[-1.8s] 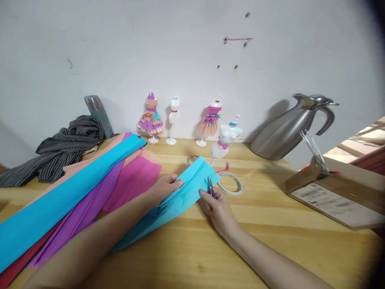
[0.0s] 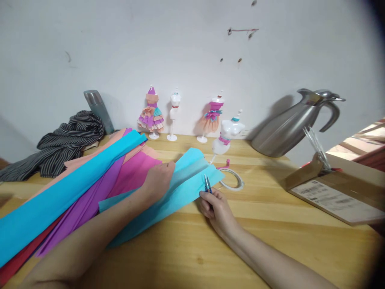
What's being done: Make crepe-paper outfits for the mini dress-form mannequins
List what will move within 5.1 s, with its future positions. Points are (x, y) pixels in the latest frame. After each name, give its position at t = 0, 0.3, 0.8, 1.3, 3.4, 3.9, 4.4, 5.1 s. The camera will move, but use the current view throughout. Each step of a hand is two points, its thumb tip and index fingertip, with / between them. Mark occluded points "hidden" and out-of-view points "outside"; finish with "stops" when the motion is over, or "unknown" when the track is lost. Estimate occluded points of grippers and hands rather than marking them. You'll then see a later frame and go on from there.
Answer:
light blue crepe paper sheet: (168, 199) (170, 199) (165, 203) (182, 204) (209, 181) (205, 181) (204, 185) (209, 179)
blue thread snips: (208, 185) (210, 184) (219, 184) hidden (224, 157) (218, 161) (209, 167) (231, 159)
left hand: (167, 173)/(171, 175) (168, 175)/(175, 177) (167, 174)/(170, 167) (175, 167)/(185, 162) (197, 151)/(191, 146) (197, 154)/(190, 148) (203, 162)/(198, 162) (197, 152)/(198, 149)
right hand: (198, 191)/(208, 203) (201, 189)/(209, 200) (202, 184)/(213, 193) unknown

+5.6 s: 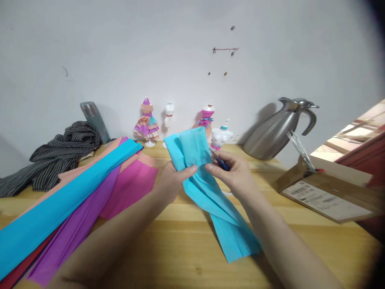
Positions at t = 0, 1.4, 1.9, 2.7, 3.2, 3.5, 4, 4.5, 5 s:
light blue crepe paper sheet: (208, 193) (204, 200) (202, 201) (201, 200) (195, 193) (191, 196) (147, 184) (143, 192) (145, 191)
blue thread snips: (221, 163) (212, 166) (214, 158) (215, 165) (219, 163) (229, 159) (194, 177) (189, 183) (191, 180)
left hand: (200, 167)/(201, 159) (197, 166)/(192, 159) (192, 161)/(191, 155) (185, 154)/(193, 152) (181, 147)/(183, 141) (177, 144)/(176, 143) (168, 156)/(172, 157) (184, 200)/(181, 218) (174, 182)/(178, 194)
right hand: (206, 165)/(208, 166) (198, 166)/(202, 172) (202, 160)/(208, 156) (201, 164)/(201, 166) (205, 161)/(204, 160) (209, 161)/(213, 162) (179, 183)/(190, 187) (176, 185)/(185, 191) (179, 181)/(188, 191)

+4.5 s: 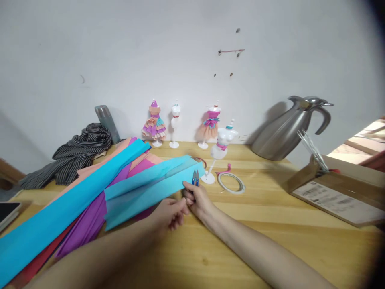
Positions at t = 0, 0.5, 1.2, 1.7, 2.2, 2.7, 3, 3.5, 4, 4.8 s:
light blue crepe paper sheet: (152, 188) (154, 187) (155, 187) (156, 189) (166, 185) (167, 185) (165, 194) (160, 205) (163, 197) (159, 200)
blue thread snips: (195, 180) (198, 177) (204, 198) (206, 193) (223, 217) (217, 194) (224, 208) (234, 233) (231, 209) (220, 203)
left hand: (190, 196)/(187, 212) (181, 179)/(185, 191) (184, 181)/(183, 185) (189, 181)/(187, 190) (194, 192)/(191, 203) (172, 202)/(174, 195) (173, 227)/(173, 234) (162, 240)/(173, 234) (166, 211)/(165, 217) (189, 229)/(185, 223)
right hand: (183, 182)/(192, 188) (185, 179)/(194, 188) (200, 185)/(193, 195) (199, 200)/(207, 201) (222, 222)/(230, 227) (217, 191)/(206, 188) (227, 203)/(217, 205) (231, 228)/(223, 230) (222, 210)/(228, 215) (218, 204)/(217, 203)

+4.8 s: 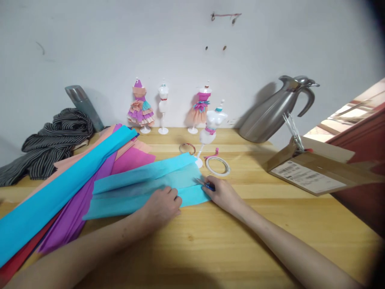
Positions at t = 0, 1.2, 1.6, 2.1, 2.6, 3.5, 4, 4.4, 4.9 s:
blue thread snips: (206, 185) (195, 225) (195, 225) (197, 223) (196, 222) stops
left hand: (178, 211)/(174, 206) (178, 202)/(177, 205) (177, 203)/(176, 206) (177, 202)/(176, 205) (178, 205)/(176, 208) (184, 207)/(182, 207) (185, 208)/(181, 209) stops
right hand: (205, 186)/(204, 186) (187, 206)/(186, 218) (187, 204)/(186, 217) (189, 204)/(187, 216) (187, 202)/(187, 214) (187, 201)/(186, 214) (190, 203)/(188, 215) stops

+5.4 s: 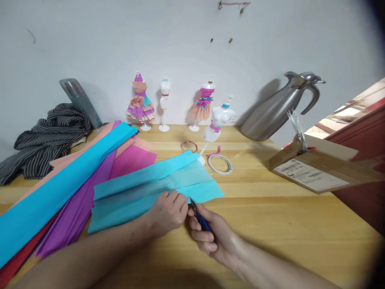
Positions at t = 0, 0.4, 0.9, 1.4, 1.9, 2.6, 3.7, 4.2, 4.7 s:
light blue crepe paper sheet: (152, 191) (152, 191) (151, 192) (151, 192) (151, 191) (151, 190) (149, 189) (154, 193) (141, 186)
blue thread snips: (201, 219) (200, 219) (198, 216) (199, 218) (197, 212) (196, 209) (201, 221) (210, 186) (201, 189)
left hand: (186, 204)/(184, 206) (190, 210)/(186, 209) (189, 210)/(186, 208) (189, 207)/(187, 204) (186, 207)/(185, 206) (185, 205)/(185, 208) (187, 208)/(180, 207) (157, 176)/(157, 169) (150, 161)/(152, 158)
right hand: (195, 204)/(192, 214) (193, 202)/(192, 215) (190, 198)/(192, 213) (193, 201)/(191, 213) (192, 196)/(193, 214) (191, 193)/(192, 209) (191, 205)/(189, 219) (209, 190)/(203, 187) (199, 193)/(191, 182)

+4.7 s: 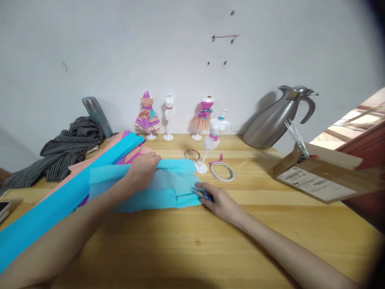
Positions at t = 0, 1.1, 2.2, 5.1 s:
light blue crepe paper sheet: (147, 189) (136, 180) (136, 180) (146, 176)
blue thread snips: (204, 194) (204, 183) (193, 187) (200, 176)
left hand: (156, 166)/(158, 164) (179, 207)/(181, 200) (191, 227)/(185, 203) (180, 168)/(183, 169)
right hand: (202, 199)/(194, 188) (201, 187)/(208, 191) (187, 189)/(197, 195) (198, 180)/(205, 184)

